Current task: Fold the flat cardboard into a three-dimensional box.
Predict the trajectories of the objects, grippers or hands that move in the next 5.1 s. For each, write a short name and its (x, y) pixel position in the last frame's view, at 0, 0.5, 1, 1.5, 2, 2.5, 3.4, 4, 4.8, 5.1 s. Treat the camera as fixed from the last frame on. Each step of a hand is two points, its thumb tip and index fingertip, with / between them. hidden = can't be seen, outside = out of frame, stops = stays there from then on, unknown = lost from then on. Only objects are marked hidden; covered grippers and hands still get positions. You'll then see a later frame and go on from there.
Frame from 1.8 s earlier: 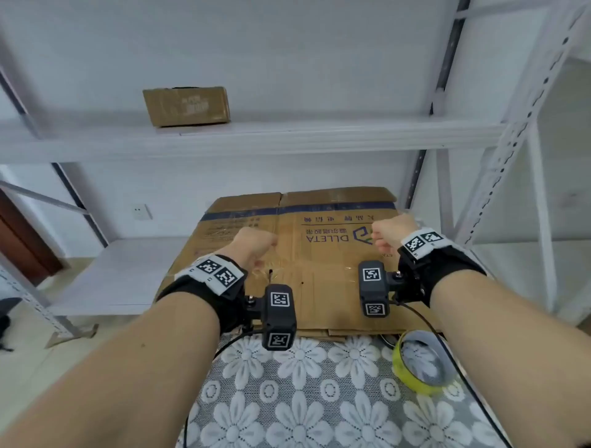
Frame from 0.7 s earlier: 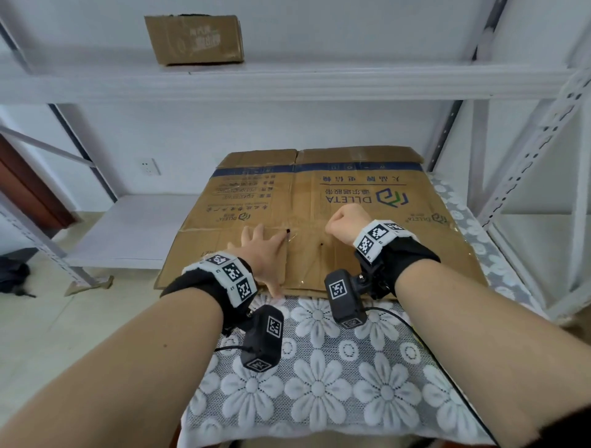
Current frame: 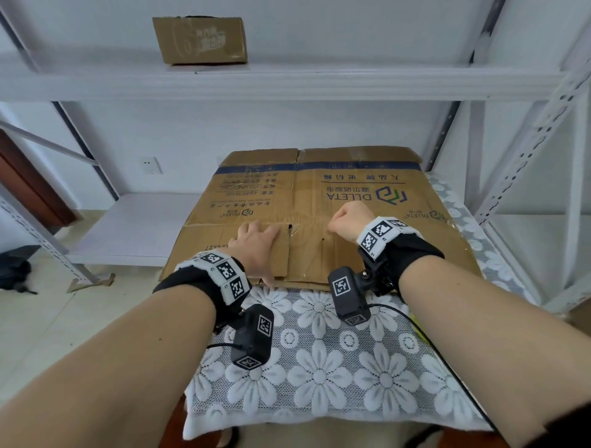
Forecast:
large brown cardboard box: (319, 218) (317, 217) (318, 212) (319, 205) (317, 194) (317, 190) (317, 197) (299, 209) (317, 217) (316, 212)
left hand: (273, 287)/(277, 226) (266, 252)/(277, 225) (261, 234)/(276, 218) (259, 218)/(272, 211) (272, 180)/(287, 164) (250, 180)/(240, 143) (240, 183)/(229, 138) (251, 204)/(242, 173) (240, 203)/(250, 195) (230, 191)/(244, 172)
right hand: (332, 228)/(333, 231) (328, 232)/(330, 227) (299, 242)/(319, 213) (308, 255)/(309, 191) (324, 210)/(329, 169) (344, 189)/(356, 153) (356, 180)/(356, 143) (353, 191)/(342, 155) (399, 190)/(393, 170) (394, 180)/(389, 159)

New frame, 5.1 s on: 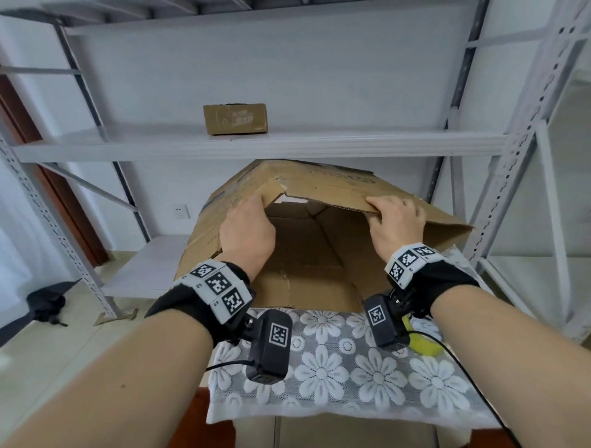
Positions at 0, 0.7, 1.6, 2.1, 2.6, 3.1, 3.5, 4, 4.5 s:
large brown cardboard box: (316, 233) (322, 216) (350, 124) (373, 17) outside outside outside (431, 4) outside
left hand: (256, 216)/(266, 204) (277, 238)/(271, 222) (335, 118)/(278, 129) outside outside outside outside outside outside
right hand: (371, 210)/(368, 196) (319, 224)/(305, 210) (354, 87)/(328, 89) outside outside outside outside outside outside

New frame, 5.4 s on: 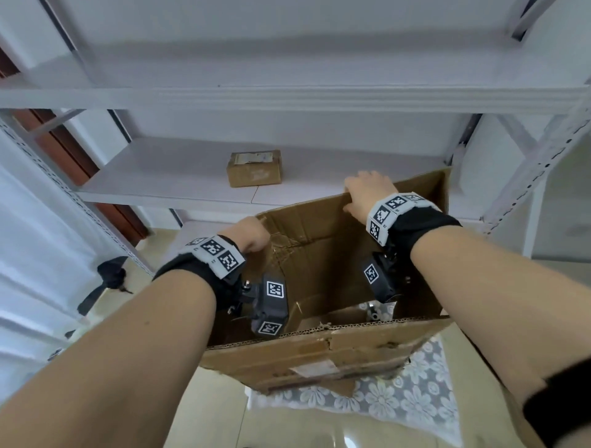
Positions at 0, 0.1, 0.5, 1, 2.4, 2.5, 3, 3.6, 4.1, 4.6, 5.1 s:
large brown cardboard box: (331, 286) (331, 285) (351, 289) (356, 293) (381, 310) (382, 312) (381, 315) (396, 316) (389, 305) (386, 294) (388, 297)
right hand: (346, 206)/(350, 192) (343, 203)/(342, 177) (340, 280)/(364, 268) (395, 295)/(386, 285) (425, 323)/(412, 306) (410, 337)/(387, 303) (339, 299)/(328, 270) (342, 342)/(341, 328) (351, 219)/(350, 198) (340, 220)/(341, 195) (329, 238)/(324, 223)

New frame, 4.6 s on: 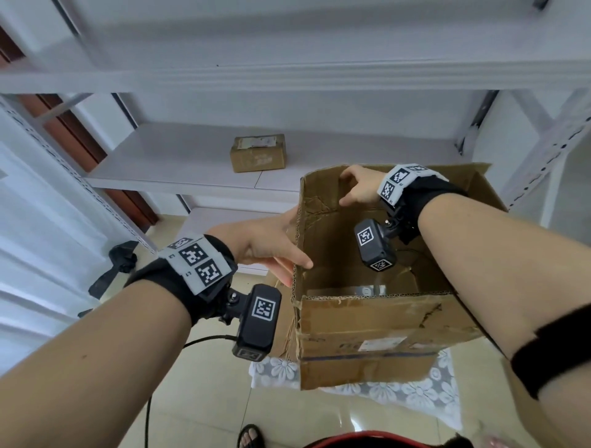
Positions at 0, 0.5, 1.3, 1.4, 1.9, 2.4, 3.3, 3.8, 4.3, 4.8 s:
large brown cardboard box: (383, 277) (384, 279) (386, 286) (385, 285) (403, 299) (412, 297) (417, 294) (426, 302) (414, 299) (398, 292)
left hand: (306, 272)/(316, 212) (319, 266)/(323, 217) (354, 281)/(343, 238) (363, 295)/(354, 254) (499, 240)/(457, 228) (517, 306)/(505, 327) (467, 224)/(431, 215) (510, 315)/(479, 261) (412, 317)/(405, 270) (396, 307)/(379, 279)
right hand: (340, 203)/(342, 177) (326, 221)/(323, 206) (386, 292)/(390, 286) (395, 296)/(398, 289) (459, 283)/(462, 280) (503, 246)/(517, 244) (478, 248)/(461, 266) (513, 232)/(473, 260) (528, 330)/(463, 281) (477, 307)/(454, 292)

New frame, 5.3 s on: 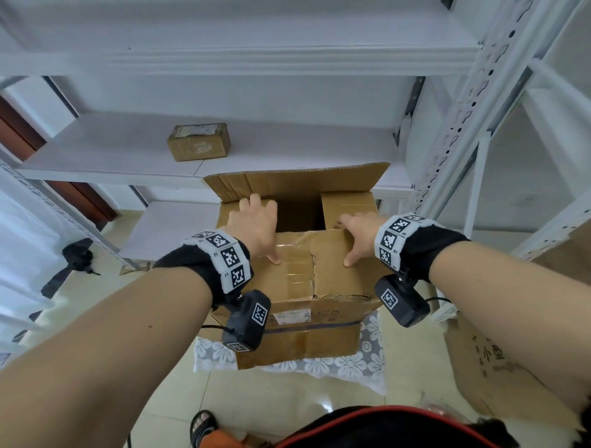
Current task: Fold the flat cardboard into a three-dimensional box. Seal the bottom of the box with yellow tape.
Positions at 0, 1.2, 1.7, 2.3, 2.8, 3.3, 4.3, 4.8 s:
large brown cardboard box: (297, 263) (293, 262) (295, 258) (292, 262) (245, 233) (234, 262) (228, 246) (234, 251)
left hand: (281, 262)/(271, 208) (325, 279)/(321, 230) (382, 255)/(379, 223) (233, 227)/(188, 236) (164, 189)/(140, 214) (168, 228)/(142, 237) (326, 246)/(317, 219) unknown
right hand: (343, 266)/(342, 229) (367, 256)/(377, 258) (385, 250)/(381, 259) (354, 216)/(360, 232) (314, 198)/(319, 212) (301, 231)/(303, 242) (337, 291)/(335, 293) (325, 316)/(329, 317)

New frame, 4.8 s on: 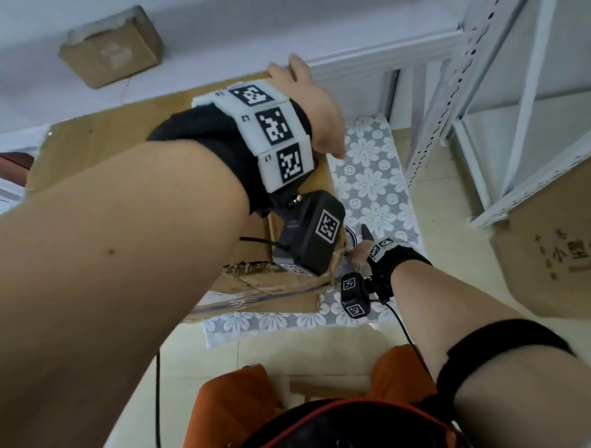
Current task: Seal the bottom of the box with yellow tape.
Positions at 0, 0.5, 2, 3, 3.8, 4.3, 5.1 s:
large brown cardboard box: (180, 196) (193, 202) (179, 221) (190, 208) (175, 213) stops
yellow tape roll: hidden (355, 231) (258, 119) (200, 106) (117, 115) (66, 69) (41, 46)
right hand: (351, 257)/(355, 256) (366, 226)/(369, 227) (269, 122)/(279, 131) (226, 70)/(243, 65) (85, 64)/(114, 85) (54, 49)/(68, 46) outside/(72, 39)

